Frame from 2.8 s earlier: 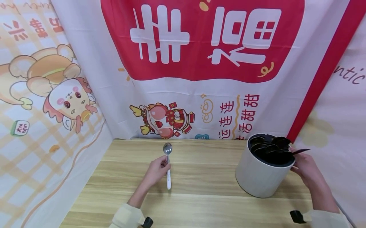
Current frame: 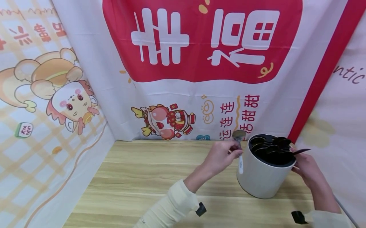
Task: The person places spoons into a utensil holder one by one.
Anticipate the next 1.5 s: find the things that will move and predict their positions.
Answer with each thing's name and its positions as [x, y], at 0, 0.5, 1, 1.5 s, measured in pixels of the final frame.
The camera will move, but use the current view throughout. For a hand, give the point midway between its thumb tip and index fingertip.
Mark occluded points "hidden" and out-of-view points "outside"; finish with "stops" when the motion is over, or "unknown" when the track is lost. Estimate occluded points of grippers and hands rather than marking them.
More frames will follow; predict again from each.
metal spoon with white handle: [240, 152] [256, 146] [265, 141] [267, 146]
left hand: [239, 151] [255, 146] [263, 140] [265, 143]

